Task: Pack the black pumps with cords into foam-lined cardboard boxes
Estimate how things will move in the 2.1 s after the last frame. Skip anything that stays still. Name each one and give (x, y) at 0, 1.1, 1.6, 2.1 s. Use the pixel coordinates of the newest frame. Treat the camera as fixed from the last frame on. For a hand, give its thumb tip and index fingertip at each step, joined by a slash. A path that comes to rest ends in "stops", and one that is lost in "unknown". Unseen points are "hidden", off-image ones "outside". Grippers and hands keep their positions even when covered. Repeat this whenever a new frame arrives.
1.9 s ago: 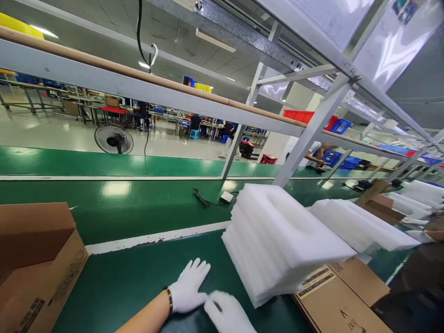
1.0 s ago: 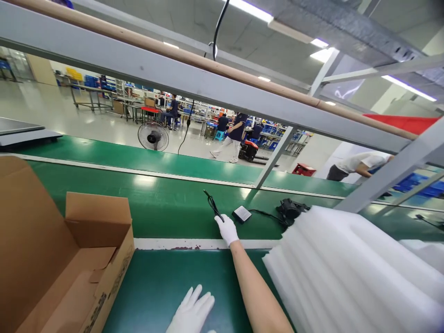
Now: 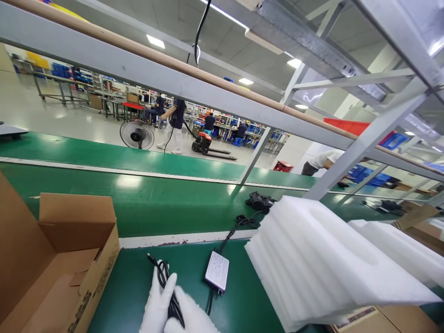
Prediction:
black pump with cord and power adapter: (219, 266) (228, 250) (233, 199) (219, 204)
left hand: (169, 275)/(158, 262) (183, 286)/(186, 274) (189, 291)/(192, 285) (183, 277)/(189, 273)
right hand: (171, 321)/(171, 290) (221, 296)/(217, 275) unknown

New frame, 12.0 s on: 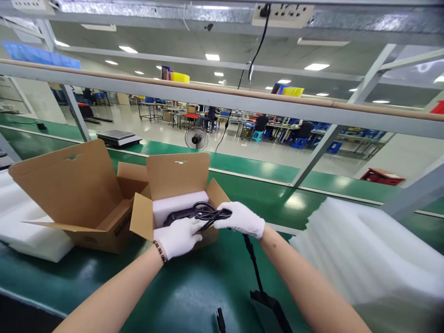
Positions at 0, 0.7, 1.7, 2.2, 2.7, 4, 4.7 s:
black pump with cord and power adapter: (194, 214) (205, 230) (201, 226) (240, 237) (219, 226) (215, 219) (204, 232)
left hand: (201, 236)/(211, 220) (222, 255)/(237, 246) (221, 267)/(234, 236) (224, 250)/(228, 244) (222, 244)/(223, 247) (221, 242)/(216, 245) (227, 255)/(226, 258)
right hand: (216, 225)/(218, 218) (250, 272)/(233, 239) (262, 259)/(241, 239) (256, 252)/(244, 233) (229, 238)/(224, 213) (227, 244)/(224, 244) (232, 257)/(219, 252)

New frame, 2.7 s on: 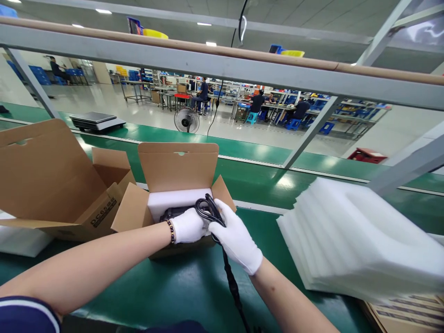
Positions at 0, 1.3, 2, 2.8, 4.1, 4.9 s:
black pump with cord and power adapter: (205, 211) (202, 204) (188, 219) (182, 216) (223, 243) (181, 210)
left hand: (209, 228)/(210, 231) (208, 227)/(203, 230) (209, 241)/(210, 243) (202, 249)/(191, 252) (206, 318)/(210, 318) (152, 212)/(160, 218)
right hand: (213, 223)/(210, 198) (213, 228)/(211, 228) (218, 241)/(205, 237) (206, 240)/(200, 240) (258, 226)/(246, 211) (175, 193)/(172, 186)

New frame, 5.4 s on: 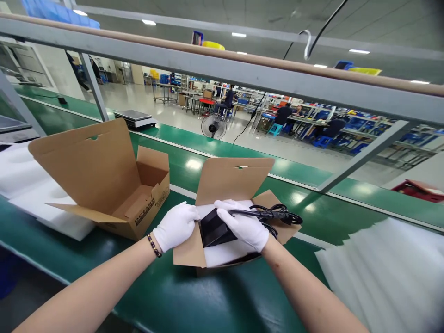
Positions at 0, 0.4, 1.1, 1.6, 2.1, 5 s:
black pump with cord and power adapter: (219, 227) (232, 220) (237, 229) (230, 228) (225, 226) (236, 229)
small brown cardboard box: (229, 217) (227, 214) (235, 229) (239, 230) (230, 224) (234, 222)
left hand: (192, 218)/(202, 223) (191, 217)/(203, 219) (222, 241)/(236, 212) (222, 230)/(238, 219) (217, 224)/(218, 222) (231, 227)/(242, 212)
right hand: (217, 211)/(210, 211) (201, 230)/(200, 232) (243, 242)/(247, 236) (237, 216)/(233, 216) (233, 214)/(231, 215) (247, 224)/(242, 217)

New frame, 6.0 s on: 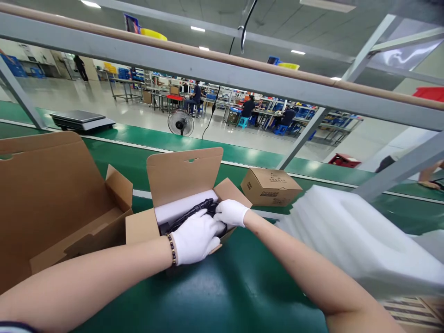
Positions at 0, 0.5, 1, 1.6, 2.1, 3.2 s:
black pump with cord and power adapter: (194, 214) (189, 220) (211, 215) (203, 217) (204, 219) (198, 231)
small brown cardboard box: (186, 209) (186, 210) (191, 216) (191, 216) (197, 214) (213, 222)
left hand: (217, 238)/(222, 229) (218, 262)/(214, 268) (212, 222)/(217, 213) (202, 225)/(197, 225) (200, 231)/(206, 215) (170, 229)/(172, 204)
right hand: (216, 216)/(219, 218) (216, 219)/(215, 215) (216, 217)/(218, 219) (217, 221)/(217, 221) (220, 227)/(220, 227) (213, 241)/(211, 221)

